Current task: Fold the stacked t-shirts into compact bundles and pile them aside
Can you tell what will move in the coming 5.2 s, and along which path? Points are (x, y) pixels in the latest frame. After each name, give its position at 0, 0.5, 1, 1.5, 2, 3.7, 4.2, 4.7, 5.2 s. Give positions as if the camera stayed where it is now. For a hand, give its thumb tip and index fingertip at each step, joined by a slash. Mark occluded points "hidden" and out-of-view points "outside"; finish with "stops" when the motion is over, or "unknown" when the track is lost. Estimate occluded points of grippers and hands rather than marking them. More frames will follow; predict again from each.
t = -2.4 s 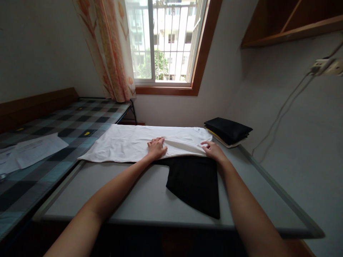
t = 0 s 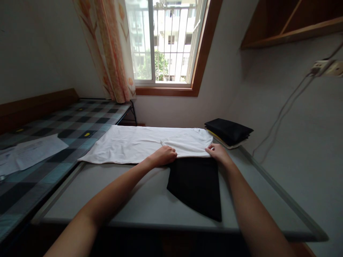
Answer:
left hand: (174, 158)/(173, 160) (173, 160)/(174, 161) (175, 154)/(173, 155) (166, 147)/(167, 144) (165, 146)/(166, 143) (176, 155)/(177, 148) (176, 155)/(176, 146) stops

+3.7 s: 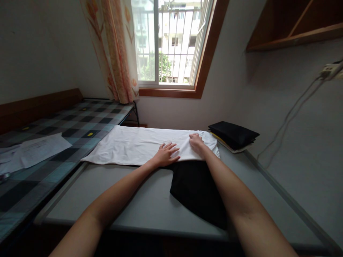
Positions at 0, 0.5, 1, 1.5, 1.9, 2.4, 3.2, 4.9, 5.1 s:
white t-shirt: (156, 145) (157, 145) (157, 145) (157, 145) (157, 145) (157, 145) (157, 146) (157, 152) (156, 152)
left hand: (179, 158)/(180, 150) (179, 158)/(179, 149) (179, 158)/(176, 147) (179, 159)/(177, 147) (149, 153)/(149, 145) (124, 148)/(120, 143) (138, 166)/(144, 166) unknown
right hand: (191, 140)/(187, 137) (178, 149)/(179, 142) (191, 154)/(195, 147) (197, 155)/(201, 148) (197, 155)/(201, 148) (197, 155)/(200, 149) (200, 163)/(194, 161) (217, 171)/(214, 169) (218, 169)/(215, 168)

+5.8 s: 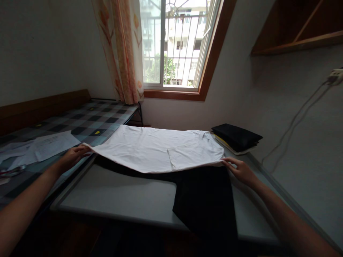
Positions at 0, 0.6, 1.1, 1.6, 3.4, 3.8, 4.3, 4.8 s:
white t-shirt: (161, 149) (160, 142) (160, 140) (162, 139) (161, 145) stops
left hand: (90, 150)/(90, 150) (97, 138)/(97, 141) (108, 131)/(106, 134) (147, 157)/(146, 157) (98, 159)/(90, 163) (134, 139)/(132, 137) (121, 139)/(118, 138) (113, 139)/(104, 143)
right hand: (222, 161)/(220, 162) (218, 144)/(217, 145) (208, 136)/(208, 137) (189, 149)/(189, 150) (229, 172)/(238, 177) (213, 146)/(215, 147) (219, 148)/(223, 151) (222, 152)/(225, 155)

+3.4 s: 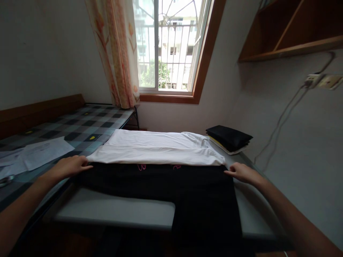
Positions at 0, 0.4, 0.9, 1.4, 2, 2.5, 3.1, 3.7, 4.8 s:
left hand: (93, 165)/(85, 169) (130, 143)/(128, 141) (117, 144)/(115, 143) (109, 144)/(100, 148) (97, 147)/(94, 152) (99, 149)/(96, 148) (98, 149)/(96, 148) (97, 146)/(94, 145) (99, 150)/(96, 149)
right hand: (224, 172)/(232, 176) (207, 147)/(209, 148) (213, 150)/(217, 152) (216, 153)/(219, 155) (212, 150)/(215, 155) (207, 152)/(211, 155) (207, 151)/(209, 149) (207, 147)/(210, 146) (213, 151)/(215, 152)

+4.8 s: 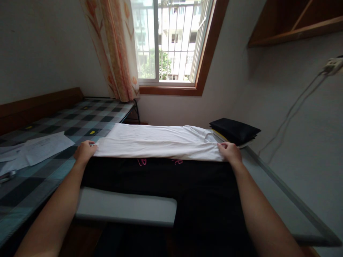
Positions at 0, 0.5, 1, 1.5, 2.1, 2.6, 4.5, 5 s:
left hand: (98, 145)/(95, 143) (99, 143)/(98, 140) (124, 148)/(124, 141) (127, 151)/(125, 148) (135, 155)/(136, 157) (125, 144)/(127, 146) unknown
right hand: (217, 144)/(219, 145) (216, 145)/(217, 146) (216, 145)/(218, 147) (216, 148)/(225, 155) (221, 148)/(225, 152) (222, 149)/(226, 150) (194, 151)/(193, 145) (203, 147)/(203, 143)

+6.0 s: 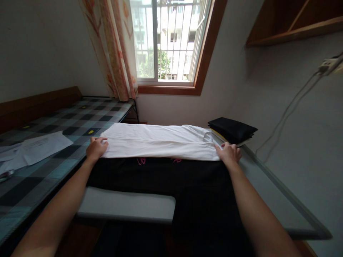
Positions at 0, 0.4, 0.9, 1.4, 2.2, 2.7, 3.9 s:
white t-shirt: (158, 141) (158, 141) (158, 141) (158, 142) (158, 142) (159, 142) (155, 149)
left hand: (107, 142)/(106, 140) (107, 143)/(107, 140) (106, 142)/(106, 140) (104, 142)/(105, 140) (99, 141)/(101, 139) (99, 143)/(93, 145) (91, 150)/(88, 148)
right hand: (216, 145)/(221, 147) (215, 146)/(218, 148) (215, 146)/(219, 147) (221, 148)/(223, 150) (223, 149)/(226, 152) unknown

